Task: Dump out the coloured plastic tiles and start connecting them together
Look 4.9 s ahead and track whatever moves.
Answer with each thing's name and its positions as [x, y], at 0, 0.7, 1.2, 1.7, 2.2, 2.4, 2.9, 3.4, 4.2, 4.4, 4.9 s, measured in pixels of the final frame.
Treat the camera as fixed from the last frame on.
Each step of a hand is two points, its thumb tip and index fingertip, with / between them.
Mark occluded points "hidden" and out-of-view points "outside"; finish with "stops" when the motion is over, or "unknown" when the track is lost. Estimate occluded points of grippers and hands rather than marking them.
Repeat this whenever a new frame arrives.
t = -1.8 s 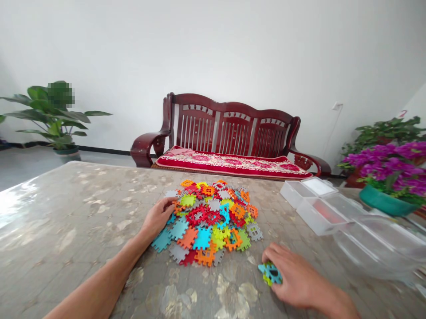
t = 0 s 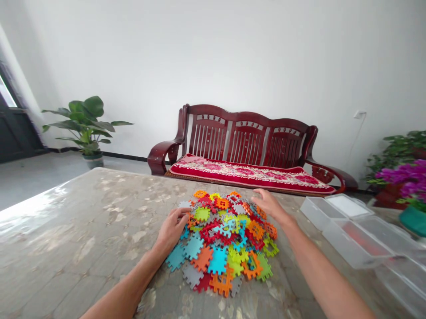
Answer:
pile of coloured plastic tiles: [222, 237] [224, 240] [225, 239] [223, 240] [220, 241] [222, 242] [221, 243] [218, 243] [226, 254] [229, 255] [232, 255]
left hand: [188, 214]/[191, 211] [194, 218]/[195, 207] [192, 214]/[195, 209] [195, 217]/[194, 207] [196, 218]/[195, 207] [196, 218]/[195, 207] [192, 214]/[194, 205] [199, 221]/[197, 206] [189, 226]/[196, 206] [186, 222]/[197, 207] [198, 219]/[201, 212]
right hand: [251, 200]/[251, 192] [255, 208]/[253, 203] [250, 206]/[245, 203] [227, 194]/[228, 192] [223, 199]/[227, 202] [223, 200]/[229, 204] [212, 201]/[215, 204] [197, 199]/[197, 195] [215, 212]/[211, 212] [240, 200]/[236, 198] [253, 217]/[253, 207]

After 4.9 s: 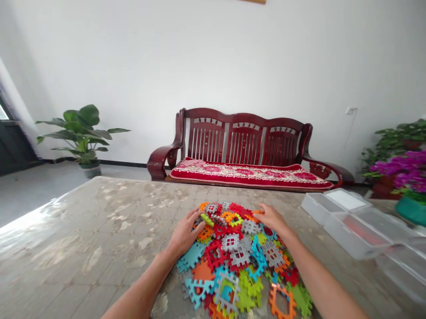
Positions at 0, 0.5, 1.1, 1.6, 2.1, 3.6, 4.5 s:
pile of coloured plastic tiles: [238, 255] [234, 258] [236, 256] [235, 256] [235, 259] [236, 258] [229, 240]
left hand: [203, 222]/[206, 215] [201, 221]/[203, 222] [202, 221]/[203, 220] [201, 222]/[203, 222] [202, 221]/[203, 222] [208, 227]/[216, 217] [231, 281]/[244, 256]
right hand: [256, 216]/[255, 206] [244, 220]/[236, 218] [271, 224]/[271, 218] [263, 226]/[261, 218] [264, 223]/[260, 218] [280, 233]/[274, 215] [267, 244]/[263, 224]

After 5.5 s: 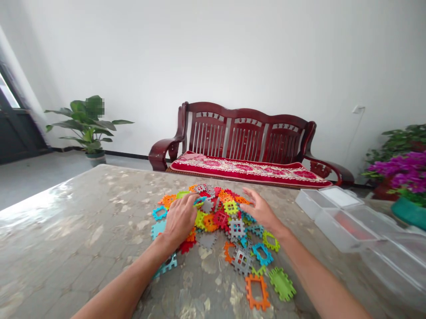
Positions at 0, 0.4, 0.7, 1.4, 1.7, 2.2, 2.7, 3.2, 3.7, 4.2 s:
left hand: [193, 207]/[199, 198] [188, 200]/[189, 191] [176, 199]/[174, 192] [177, 202]/[177, 197] [177, 202]/[177, 198] [178, 203]/[178, 197] [178, 203]/[178, 198] [177, 202]/[178, 198] [180, 190]/[183, 187] [168, 270]/[180, 232]
right hand: [239, 206]/[241, 189] [255, 310]/[242, 244] [250, 250]/[245, 226] [244, 205]/[241, 197] [254, 239]/[256, 207] [241, 232]/[243, 202] [234, 204]/[231, 197] [263, 284]/[262, 237] [257, 230]/[256, 218] [250, 231]/[251, 219]

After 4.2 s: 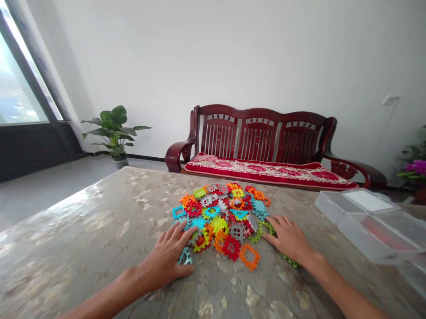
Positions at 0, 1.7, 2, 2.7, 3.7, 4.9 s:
pile of coloured plastic tiles: [222, 218] [222, 224] [223, 223] [221, 226] [226, 229] [221, 230]
right hand: [265, 234]/[265, 220] [244, 186]/[244, 186] [249, 184]/[245, 190] [233, 197]/[232, 183] [257, 195]/[258, 191] [285, 222]/[281, 217]

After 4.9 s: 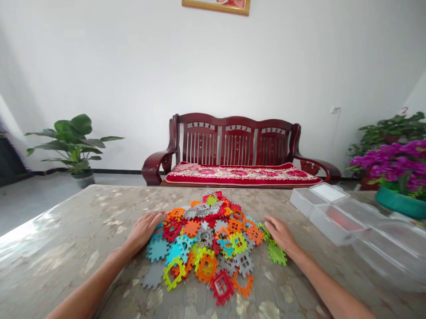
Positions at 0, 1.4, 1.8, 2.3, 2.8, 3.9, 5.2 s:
left hand: [162, 215]/[166, 215] [181, 209]/[184, 205] [188, 199]/[191, 196] [206, 205]/[210, 201] [175, 201]/[178, 197] [181, 206]/[188, 207] [173, 204]/[174, 212]
right hand: [267, 222]/[263, 218] [206, 200]/[207, 189] [209, 204]/[203, 200] [282, 227]/[281, 220] [260, 219]/[257, 213] [241, 214]/[239, 207] [255, 225]/[257, 224]

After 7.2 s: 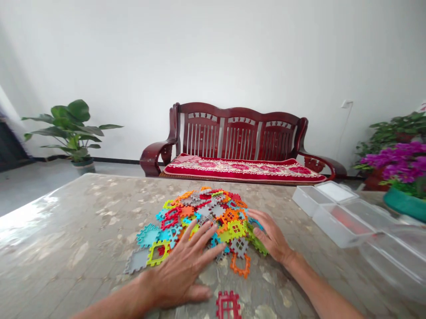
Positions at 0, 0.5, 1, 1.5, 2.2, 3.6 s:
lime green frame tile: hidden [255, 231] [253, 226] [263, 214] [268, 217] [268, 203]
red window tile: [228, 307] [227, 286] [225, 264] [219, 257] stops
left hand: [212, 298]/[226, 247] [231, 284]/[242, 248] [228, 254]/[238, 231] [221, 246]/[233, 223] [157, 202]/[160, 198] [163, 206]/[165, 202]
right hand: [254, 232]/[246, 216] [251, 234]/[246, 223] [253, 226]/[246, 222] [264, 215]/[262, 207] [269, 222]/[265, 211] [240, 222]/[236, 206]

